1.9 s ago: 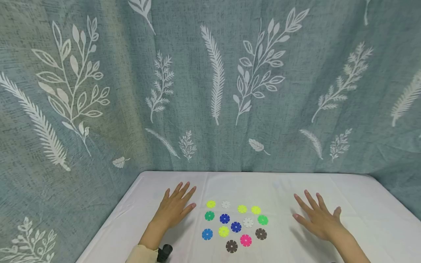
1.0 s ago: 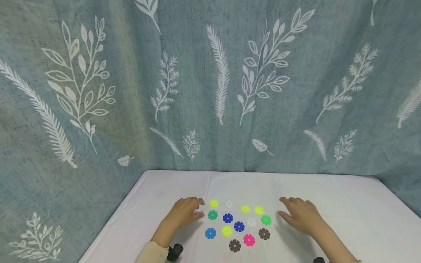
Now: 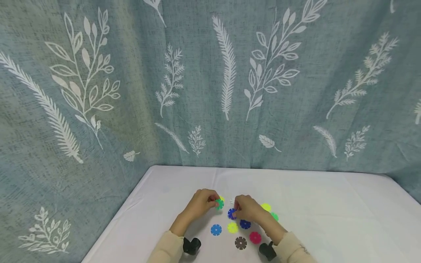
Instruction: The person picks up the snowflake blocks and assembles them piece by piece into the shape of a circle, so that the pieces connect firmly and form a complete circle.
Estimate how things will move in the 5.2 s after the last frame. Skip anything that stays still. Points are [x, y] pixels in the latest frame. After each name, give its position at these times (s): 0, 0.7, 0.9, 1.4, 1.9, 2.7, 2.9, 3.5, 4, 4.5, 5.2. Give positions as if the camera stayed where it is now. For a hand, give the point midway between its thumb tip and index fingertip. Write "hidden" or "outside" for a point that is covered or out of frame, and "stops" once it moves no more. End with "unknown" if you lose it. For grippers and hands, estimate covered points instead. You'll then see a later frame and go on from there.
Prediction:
green snowflake block: [220, 204] [226, 200] [228, 204] [219, 208] [201, 208] [208, 202] [210, 201] [212, 202] [213, 212] [207, 219] [206, 218]
dark blue snowflake block: [232, 213] [234, 201] [235, 206] [227, 208] [210, 205] [216, 196] [218, 195] [218, 197] [219, 205] [212, 210] [210, 211]
light blue snowflake block: [216, 229] [216, 229] [216, 229] [216, 229] [216, 229] [226, 199] [226, 198] [226, 196] [225, 199] [219, 203] [218, 203]
left hand: [211, 200] [216, 198] [218, 200] [217, 204] [203, 205] [208, 196] [210, 196] [212, 198] [212, 196] [209, 203] [207, 202]
right hand: [225, 210] [226, 199] [225, 201] [218, 206] [212, 223] [217, 199] [218, 197] [219, 196] [216, 199] [225, 211] [221, 214]

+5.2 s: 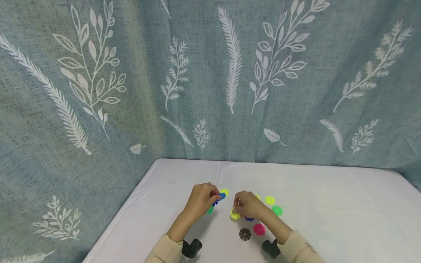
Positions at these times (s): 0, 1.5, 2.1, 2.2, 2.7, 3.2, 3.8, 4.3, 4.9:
green snowflake block: [210, 210] hidden hidden hidden hidden hidden hidden [216, 221] [203, 225]
dark blue snowflake block: [214, 203] hidden hidden hidden hidden hidden hidden [216, 213] [201, 216]
yellow snowflake block: [236, 215] [235, 199] [232, 201] [232, 201] [229, 197] [229, 195] [230, 193] [222, 195] [208, 201]
dark blue snowflake block: [249, 218] [249, 218] [249, 218] [249, 218] [248, 215] [244, 203] [239, 192] [230, 194] [213, 194]
left hand: [212, 194] [219, 198] [224, 197] [224, 198] [221, 195] [221, 193] [223, 195] [217, 195] [204, 195]
right hand: [225, 206] [224, 192] [224, 192] [224, 191] [241, 211] [235, 199] [230, 192] [222, 193] [216, 188]

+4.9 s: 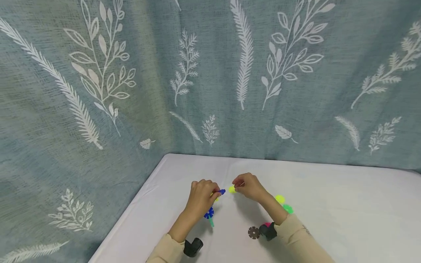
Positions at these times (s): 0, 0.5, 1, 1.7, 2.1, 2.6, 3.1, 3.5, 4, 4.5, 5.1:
green snowflake block: [212, 222] [210, 221] [219, 218] [224, 222] [222, 227] [221, 231] [223, 225] [233, 224] [232, 229] [235, 236] [232, 234]
dark blue snowflake block: [209, 213] [206, 212] [216, 209] [223, 214] [218, 217] [216, 220] [216, 216] [225, 216] [224, 220] [227, 228] [225, 228]
light blue snowflake block: hidden hidden hidden hidden hidden [218, 213] [222, 210] [225, 207] [224, 211] [225, 219] [222, 220]
yellow snowflake block: [217, 199] [213, 199] [223, 196] hidden hidden hidden hidden hidden hidden [227, 211] [222, 212]
dark blue snowflake block: [222, 191] [219, 190] [229, 187] [236, 192] [230, 196] [225, 196] [224, 192] [229, 190] [229, 194] [227, 199] [225, 204]
yellow snowflake block: [232, 189] [233, 188] [238, 185] [242, 192] [238, 194] [230, 192] [229, 188] [235, 186] [234, 189] [234, 198] [229, 198]
white snowflake block: hidden hidden hidden hidden hidden [248, 190] [247, 186] [244, 185] [241, 187] [239, 191] [233, 193]
left hand: [213, 192] [210, 191] [218, 187] [227, 191] [228, 191] [223, 192] [222, 189] [227, 187] [227, 192] [229, 190] [224, 191]
right hand: [225, 185] [224, 188] [229, 181] [232, 185] [229, 188] [238, 186] [235, 185] [234, 183] [231, 186] [233, 188] [256, 186]

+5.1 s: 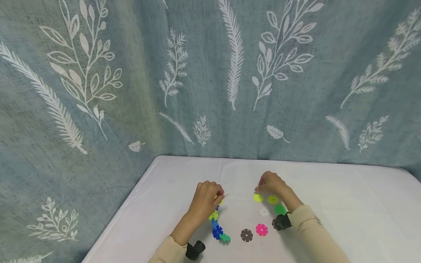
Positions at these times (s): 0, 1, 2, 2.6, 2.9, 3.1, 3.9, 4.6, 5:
green snowflake block: [225, 238] [229, 239] [232, 244] [236, 247] [239, 248] [239, 248] [242, 248] [254, 251] [252, 255]
dark blue snowflake block: [218, 232] [222, 232] [223, 238] [226, 241] [228, 243] [228, 244] [232, 245] [243, 251] [241, 257]
light blue snowflake block: [214, 224] [219, 223] [220, 229] [222, 232] [224, 235] [223, 235] [227, 236] [235, 245] [233, 250]
yellow snowflake block: [214, 216] [219, 215] [220, 221] [220, 224] [221, 226] [220, 227] [222, 228] [228, 239] [226, 245]
dark blue snowflake block: [217, 208] [222, 208] hidden hidden hidden hidden [223, 221] [226, 228] [224, 234]
yellow snowflake block: [221, 201] [225, 200] hidden hidden hidden hidden hidden [227, 222] [225, 226]
yellow snowflake block: [258, 197] [239, 191] [237, 196] [238, 197] [237, 198] [236, 199] [236, 198] [232, 204] [230, 207]
white snowflake block: [264, 211] [264, 211] [264, 211] [264, 211] [265, 212] [264, 212] [246, 197] [241, 200] [238, 203]
left hand: [216, 194] [220, 193] [223, 197] [230, 196] [229, 197] [227, 197] [228, 197] [225, 201] [229, 202]
right hand: [249, 187] [232, 187] [229, 191] [241, 196] [254, 209] [254, 210] [238, 196] [232, 199] [232, 203]

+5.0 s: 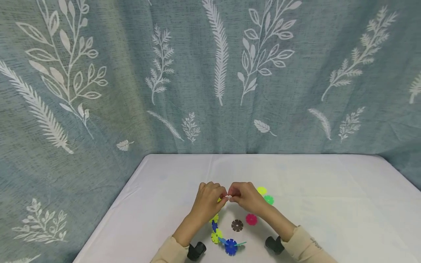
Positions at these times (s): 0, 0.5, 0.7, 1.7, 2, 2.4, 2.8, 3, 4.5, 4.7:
white snowflake block: [228, 197] [225, 194] [224, 193] [229, 194] [229, 193] [233, 192] [236, 194] [232, 195] hidden hidden
brown snowflake block: [237, 225] [236, 225] [237, 225] [237, 192] stops
pink snowflake block: [251, 219] [251, 219] [251, 219] [251, 219] [251, 219] [251, 219] [251, 219] [251, 219] [252, 210] [249, 196]
left hand: [218, 196] [215, 193] [215, 192] [220, 192] [220, 193] [222, 191] [227, 193] stops
right hand: [221, 196] [228, 222] [228, 217] [227, 187] [227, 189] [229, 189] [230, 189] [229, 188] [244, 205] [241, 194]

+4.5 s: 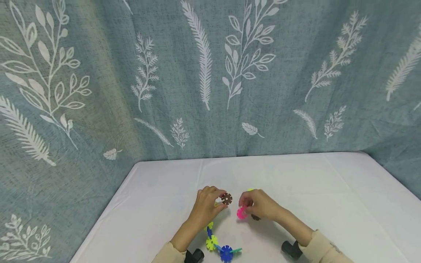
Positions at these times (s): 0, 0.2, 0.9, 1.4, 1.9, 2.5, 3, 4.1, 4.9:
green snowflake block: [237, 251] [239, 249] [257, 239] [257, 236] [261, 237] [260, 234] [260, 234] [259, 237] [263, 232]
dark blue snowflake block: [226, 254] [228, 252] [249, 246] [250, 245] [255, 246] [254, 245] [254, 245] [254, 248] [260, 244]
light blue snowflake block: [218, 248] [220, 246] [241, 246] [241, 246] [246, 246] [246, 247] [245, 247] [245, 250] [252, 248]
yellow snowflake block: [212, 243] [213, 241] [232, 244] [233, 246] [238, 248] [236, 248] [237, 249] [236, 252] [244, 253]
dark blue snowflake block: [209, 232] [210, 231] [225, 236] [226, 239] [230, 241] [228, 242] [229, 243] [228, 247] [235, 248]
yellow snowflake block: [210, 226] [210, 223] [219, 229] [219, 232] [223, 235] [222, 236] [222, 237] [221, 241] [227, 244]
white snowflake block: hidden hidden [219, 221] [218, 224] [221, 227] [220, 228] [220, 229] [219, 232] [223, 235]
yellow snowflake block: hidden hidden [221, 214] [220, 216] [221, 219] [220, 220] [219, 221] hidden [219, 227]
pink snowflake block: [242, 213] [239, 198] [236, 195] [234, 197] [234, 199] [232, 199] [232, 199] [234, 202] [229, 203]
brown snowflake block: [256, 216] [256, 216] [256, 216] [256, 216] [256, 216] [257, 214] [253, 207] [241, 201] [236, 198]
left hand: [218, 197] [218, 196] [221, 197] [219, 199] [224, 196] [222, 198] [221, 198] [225, 200] [228, 199]
right hand: [233, 208] [230, 196] [228, 195] [225, 196] [225, 197] [248, 210] [246, 203] [232, 196] [252, 197]

